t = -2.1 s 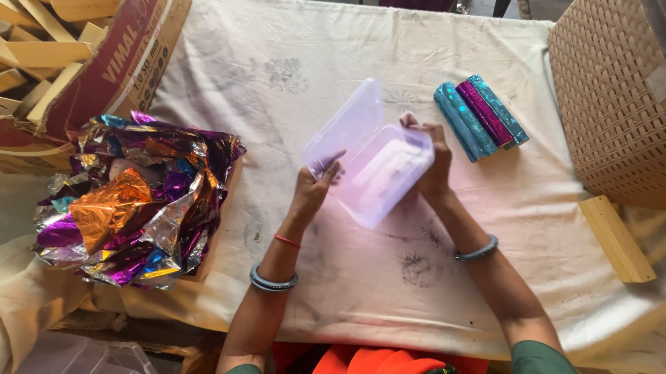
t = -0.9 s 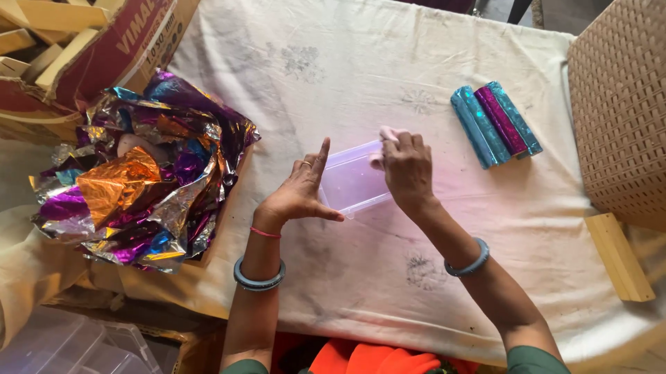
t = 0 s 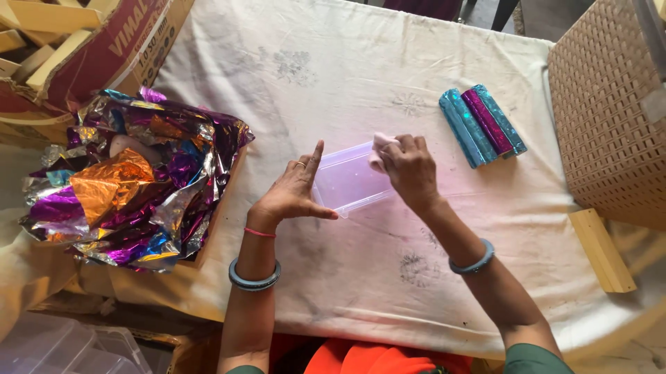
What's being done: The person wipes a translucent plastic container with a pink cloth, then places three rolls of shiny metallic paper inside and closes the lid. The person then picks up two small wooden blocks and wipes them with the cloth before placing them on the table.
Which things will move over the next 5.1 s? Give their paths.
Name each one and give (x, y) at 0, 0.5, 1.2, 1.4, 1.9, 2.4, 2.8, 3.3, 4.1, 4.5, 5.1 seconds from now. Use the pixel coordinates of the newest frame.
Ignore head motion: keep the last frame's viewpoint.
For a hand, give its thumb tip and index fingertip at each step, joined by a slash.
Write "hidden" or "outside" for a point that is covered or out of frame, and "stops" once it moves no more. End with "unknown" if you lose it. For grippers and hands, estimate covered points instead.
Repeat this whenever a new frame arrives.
translucent plastic container with hinged lid: (353, 179) (371, 169) (365, 163) (355, 159) (334, 183) (363, 167) (391, 185) (395, 180) (390, 179) stops
pink cloth: (381, 150) (412, 166) (392, 150) (393, 144) (371, 167) (413, 186) (485, 225) (559, 241) stops
left hand: (337, 223)/(320, 140) (356, 195)/(328, 138) (342, 165)/(329, 132) (326, 163)/(308, 117) (300, 142)/(305, 131) (310, 155)/(310, 152) (345, 164)/(335, 157) (369, 197)/(336, 140) (350, 158)/(356, 141) stops
right hand: (377, 159)/(385, 151) (412, 169)/(412, 157) (386, 145)/(388, 142) (395, 135)/(397, 132) (372, 171)/(366, 158) (406, 185)/(411, 171) (473, 234)/(477, 216) (410, 213)/(420, 162) (448, 148)/(454, 138) (499, 146)/(504, 139) (466, 144)/(481, 135)

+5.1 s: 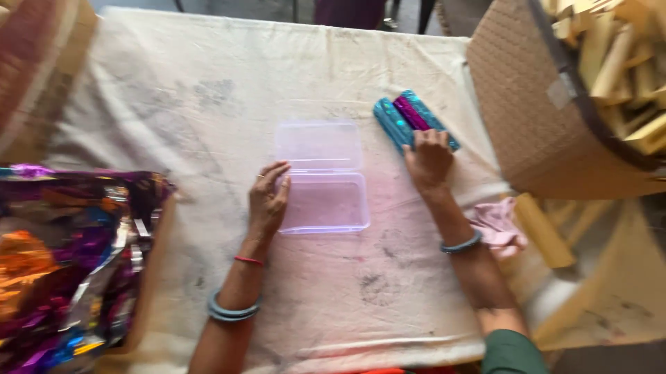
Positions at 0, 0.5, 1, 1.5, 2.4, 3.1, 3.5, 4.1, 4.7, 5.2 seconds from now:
teal metallic paper roll: (396, 128) (394, 132) (399, 141) (320, 204) (318, 182) (320, 178) (328, 177) (333, 176) stops
left hand: (288, 176)/(290, 164) (289, 182)/(290, 170) (288, 177)/(290, 165) (286, 178)/(289, 162) (283, 181)/(292, 164) (292, 187)/(293, 183) (293, 186)/(294, 172) (292, 184)/(290, 182) (290, 181)/(291, 174) (288, 183)/(287, 180)
right hand: (406, 147)/(417, 136) (400, 154)/(414, 137) (409, 157)/(410, 144) (347, 206)/(332, 192) (338, 191)/(335, 176) (348, 180)/(338, 169) (354, 187)/(345, 160) (373, 176)/(366, 164) (371, 166)/(368, 159) (371, 165)/(368, 159)

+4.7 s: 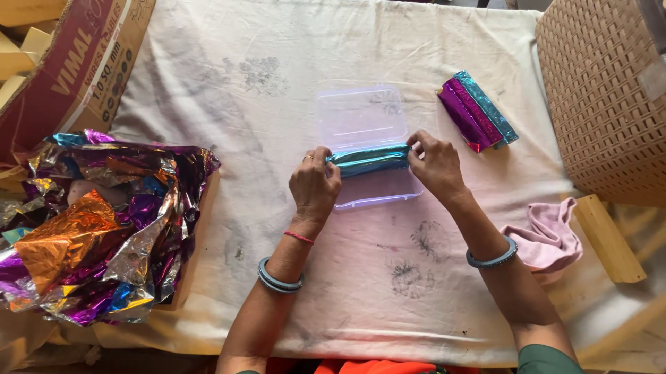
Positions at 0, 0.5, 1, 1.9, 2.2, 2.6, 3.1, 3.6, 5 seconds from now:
left hand: (327, 163)/(329, 156) (325, 165)/(325, 162) (327, 173)/(327, 163) (329, 165)/(334, 150) (330, 162)/(334, 145) stops
right hand: (411, 152)/(409, 145) (411, 151)/(409, 144) (411, 151)/(407, 145) (402, 164)/(400, 143) (401, 162)/(404, 144) (437, 144)/(444, 129) (466, 127)/(480, 118) (464, 130)/(479, 114) (456, 137)/(463, 110)

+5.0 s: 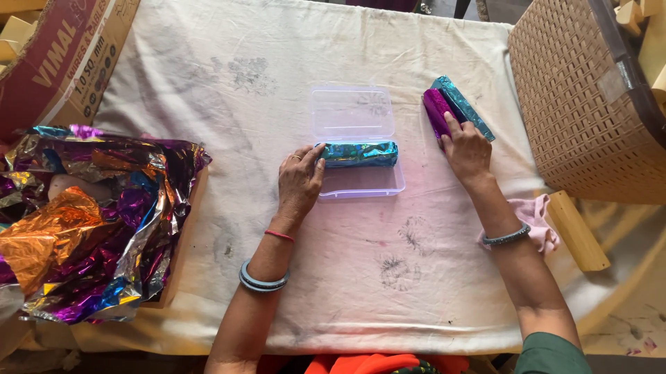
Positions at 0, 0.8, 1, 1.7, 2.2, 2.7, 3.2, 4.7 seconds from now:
magenta metallic paper roll: (440, 116) (440, 115) (436, 122) (350, 172) stops
teal metallic paper roll: (464, 108) (464, 108) (464, 108) (464, 108) (464, 108) (464, 108) (464, 108) (410, 145)
left hand: (322, 160)/(322, 144) (322, 160)/(322, 145) (319, 159)/(321, 144) (327, 161)/(322, 143) (331, 165)/(321, 143) (343, 185)/(326, 135) (326, 180)/(324, 138) (320, 166)/(313, 139)
right hand: (441, 139)/(447, 113) (445, 140)/(447, 113) (440, 146)/(445, 117) (378, 185)/(350, 165) (370, 188)/(354, 151) (369, 182)/(370, 137) (370, 182)/(368, 141) (439, 154)/(426, 143)

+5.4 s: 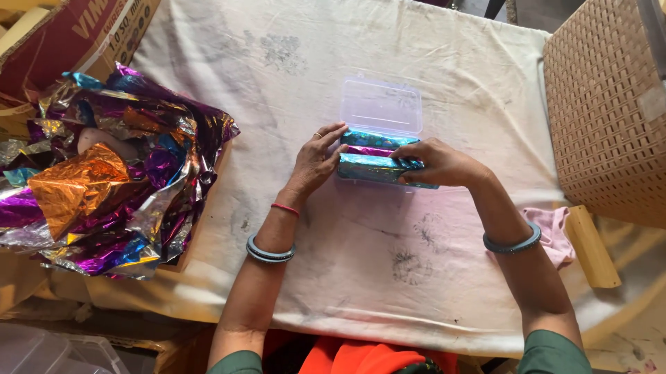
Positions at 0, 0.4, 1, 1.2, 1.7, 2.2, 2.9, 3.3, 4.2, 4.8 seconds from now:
left hand: (347, 145)/(347, 128) (343, 139)/(350, 125) (363, 182)/(366, 158) (362, 179)/(367, 161) (362, 179)/(366, 160) (350, 166)/(348, 161) (339, 160)/(341, 155) stops
right hand: (399, 185)/(391, 161) (395, 185)/(387, 158) (429, 185)/(430, 165) (422, 182)/(423, 169) (423, 178)/(428, 155) (421, 180)/(422, 165) (419, 170)/(425, 170) (424, 171)/(427, 162) (421, 176)/(419, 169) (421, 172)/(424, 170)

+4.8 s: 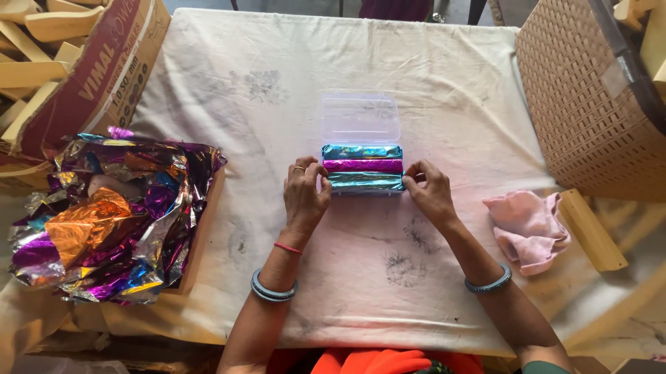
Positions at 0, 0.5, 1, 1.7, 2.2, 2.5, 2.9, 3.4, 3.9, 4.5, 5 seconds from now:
translucent plastic container with hinged lid: (361, 168) (361, 168) (361, 168) (361, 168) (361, 168) (362, 168) (358, 169) (363, 173) (365, 172) (332, 83) (264, 30)
teal metallic paper roll: (361, 152) (361, 152) (361, 152) (361, 152) (361, 152) (361, 152) (361, 152) (361, 155) (365, 157) (333, 67) (263, 15)
magenta metallic paper roll: (362, 166) (362, 166) (362, 166) (362, 166) (362, 166) (362, 166) (362, 166) (363, 169) (365, 170) (329, 74) (259, 22)
teal metallic paper roll: (364, 183) (349, 182) (360, 184) (367, 184) (364, 185) (364, 185) (364, 185) (366, 186) (365, 186) (329, 88) (262, 35)
left hand: (323, 179)/(323, 175) (322, 180)/(323, 167) (322, 181)/(325, 157) (345, 176)/(345, 147) (340, 170)/(337, 148) (316, 160)/(316, 141) (315, 162)/(306, 141) (329, 174)/(317, 151) (327, 170)/(325, 169) (303, 174)/(305, 167) (325, 173)/(325, 166)
right hand: (405, 178)/(408, 176) (356, 176)/(345, 165) (341, 182)/(337, 162) (388, 175)/(392, 154) (400, 159)/(402, 149) (407, 127)/(404, 121) (427, 136)/(409, 146) (404, 177)/(402, 162) (399, 182)/(399, 172) (367, 92)/(364, 87) (291, 34)/(298, 31)

